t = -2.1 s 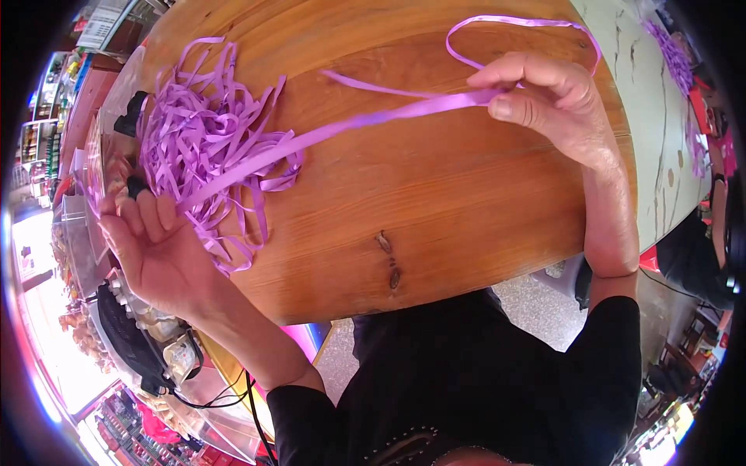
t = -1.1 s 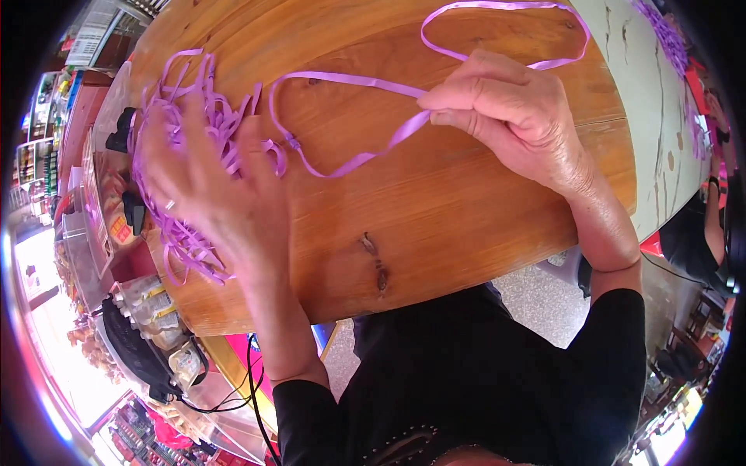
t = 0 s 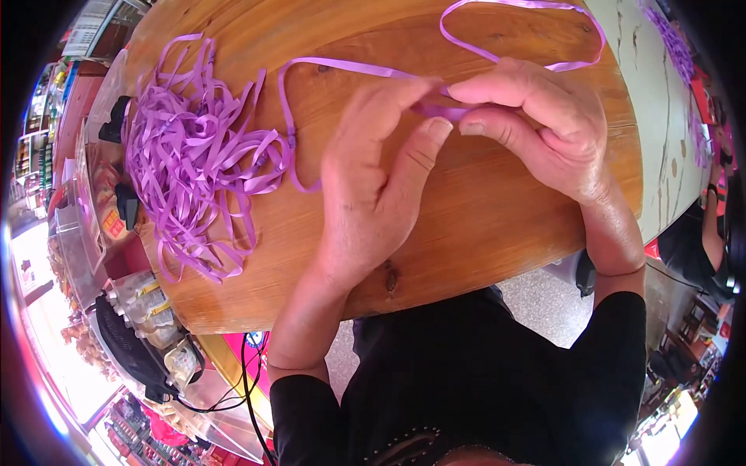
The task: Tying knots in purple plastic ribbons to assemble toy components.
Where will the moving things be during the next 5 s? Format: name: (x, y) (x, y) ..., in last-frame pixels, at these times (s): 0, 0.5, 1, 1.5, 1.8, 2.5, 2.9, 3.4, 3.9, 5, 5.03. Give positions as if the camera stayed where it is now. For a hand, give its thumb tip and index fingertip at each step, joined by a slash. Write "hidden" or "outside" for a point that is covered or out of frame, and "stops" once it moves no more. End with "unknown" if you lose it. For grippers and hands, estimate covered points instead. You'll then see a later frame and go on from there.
purple ribbon: (290, 134) (293, 136) (293, 133) (292, 135) (291, 137) (299, 137) (300, 136) (300, 138) (303, 137) (309, 126) (309, 126)
left hand: (437, 121)/(431, 91) (418, 126)/(417, 116) (408, 123)/(407, 112) (429, 125)/(423, 105) (428, 125)/(426, 111) (428, 131)/(432, 110) (432, 133)/(436, 121) (440, 132)/(436, 121) (434, 136)/(431, 117) (439, 149)/(441, 128) (443, 151)/(446, 130)
right hand: (471, 123)/(461, 86) (509, 71)/(498, 43) (469, 132)/(455, 110) (471, 140)/(443, 117) (460, 123)/(428, 92) (457, 137)/(435, 93) (463, 116)/(431, 105) (476, 124)/(460, 81) (464, 142)/(457, 123) (470, 137)/(460, 128) (471, 138)/(462, 128)

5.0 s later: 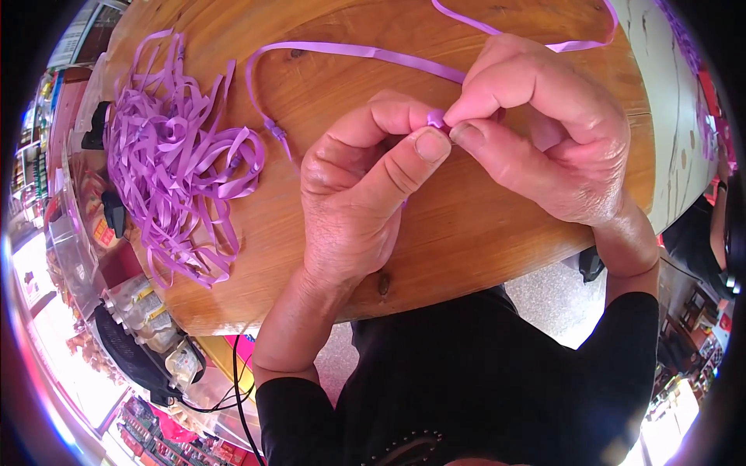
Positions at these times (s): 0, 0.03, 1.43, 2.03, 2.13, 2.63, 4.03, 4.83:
purple ribbon: (272, 126) (272, 126) (278, 124) (272, 130) (272, 131) (387, 82) (332, 218) (234, 238)
left hand: (434, 145)/(437, 119) (439, 148)/(442, 122) (405, 120)/(404, 101) (417, 129)/(414, 105) (408, 123)/(408, 92) (305, 56)/(310, 32) (274, 258)/(273, 252) (125, 325)/(123, 314)
right hand: (473, 129)/(461, 120) (473, 130)/(463, 120) (510, 113)/(497, 95) (461, 138)/(444, 90) (472, 113)/(463, 73) outside (524, 142)/(515, 152) (654, 85)/(649, 73)

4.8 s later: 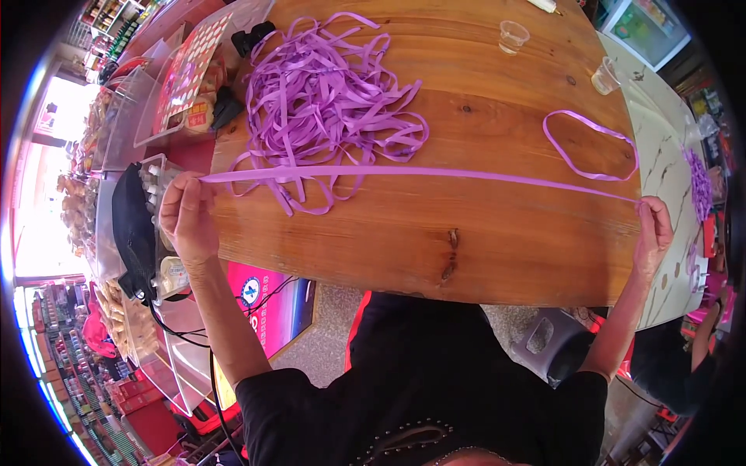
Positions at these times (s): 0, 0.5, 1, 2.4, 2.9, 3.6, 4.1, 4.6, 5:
purple ribbon: (414, 171) (419, 146) (485, 214) (522, 189) (518, 199) (525, 201) (519, 200) stops
left hand: (191, 183)/(197, 174) (176, 169)/(188, 155) (323, 133)/(350, 128) (514, 192)/(517, 183) (509, 205)/(513, 193) (517, 209)/(520, 200) (513, 205)/(514, 194) stops
right hand: (646, 206)/(644, 198) (658, 189)/(653, 174) (675, 179)/(675, 165) (535, 197)/(535, 184) (528, 205)/(529, 188) (527, 215)/(532, 188) (526, 210)/(529, 187) (530, 208)/(531, 193) (530, 206)/(532, 190)

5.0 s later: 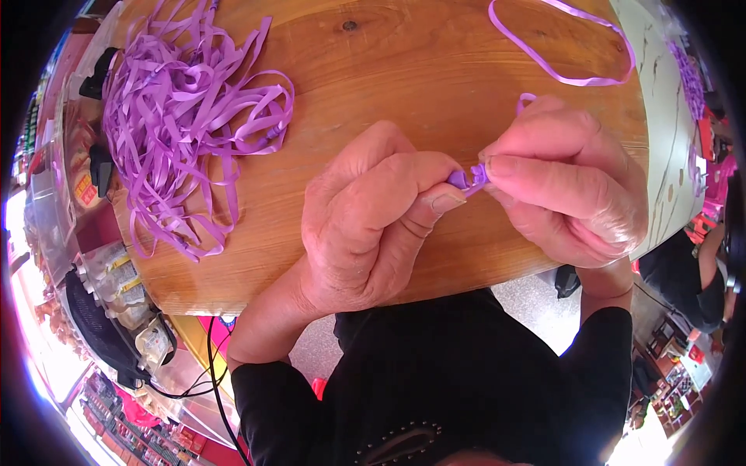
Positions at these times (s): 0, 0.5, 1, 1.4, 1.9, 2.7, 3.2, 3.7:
purple ribbon: (469, 181) (464, 177) (465, 185) (472, 193) (471, 191) (476, 193) (522, 103) (508, 110)
left hand: (456, 190)/(455, 169) (456, 185)/(453, 161) (458, 196)/(456, 174) (452, 200)/(456, 174) (451, 198)/(446, 172) (463, 205)/(453, 179) (449, 209)/(445, 186) (467, 220)/(461, 198)
right hand: (498, 179)/(499, 174) (492, 181)/(489, 175) (492, 183)/(494, 185) (496, 191)/(492, 182) (501, 182)/(487, 180) (489, 206)/(484, 179) (497, 212)/(483, 194) (488, 222)/(474, 215)

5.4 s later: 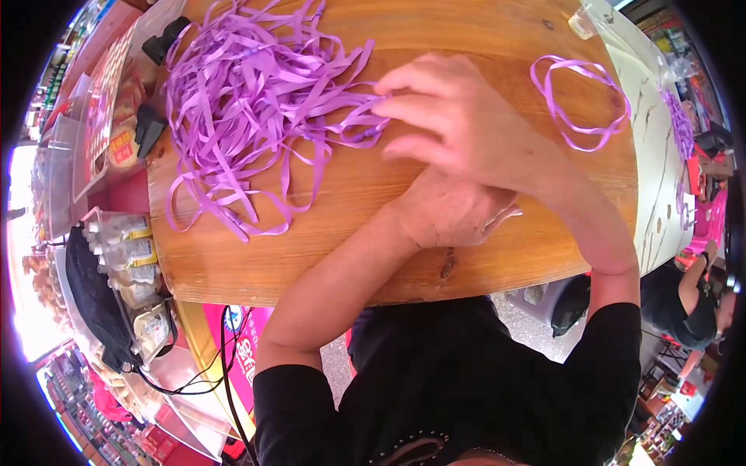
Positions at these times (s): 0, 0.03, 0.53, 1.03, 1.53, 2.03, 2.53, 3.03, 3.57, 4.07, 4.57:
purple ribbon: hidden hidden (553, 63) (502, 139) (471, 134) (486, 143) (453, 102) (420, 104) (412, 87) (409, 97) (417, 104)
left hand: (511, 209)/(512, 190) (513, 209)/(513, 190) (519, 204)/(504, 199) (480, 110)/(487, 89) (409, 81)/(411, 82) (454, 118)/(456, 128) (421, 79)/(412, 27) (490, 144)/(497, 142) (476, 135)/(481, 127) (486, 133)/(486, 118) (489, 150)/(497, 134)

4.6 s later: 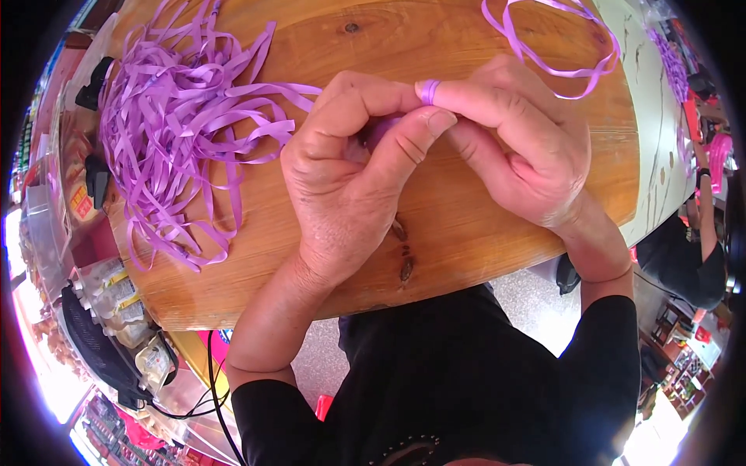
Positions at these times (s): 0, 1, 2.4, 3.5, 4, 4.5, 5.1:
purple ribbon: (305, 91) (321, 94) (316, 86) (335, 89) (331, 89) (330, 87) (322, 80)
left hand: (424, 124)/(429, 101) (424, 120)/(427, 113) (411, 122)/(426, 105) (435, 146)/(434, 112) (427, 136)/(433, 117) (409, 135)/(414, 129) (391, 118)/(394, 109)
right hand: (457, 116)/(437, 87) (462, 146)/(433, 107) (460, 125)/(455, 102) (490, 120)/(483, 109) (448, 151)/(434, 96) (480, 123)/(474, 108) (445, 129)/(424, 51)

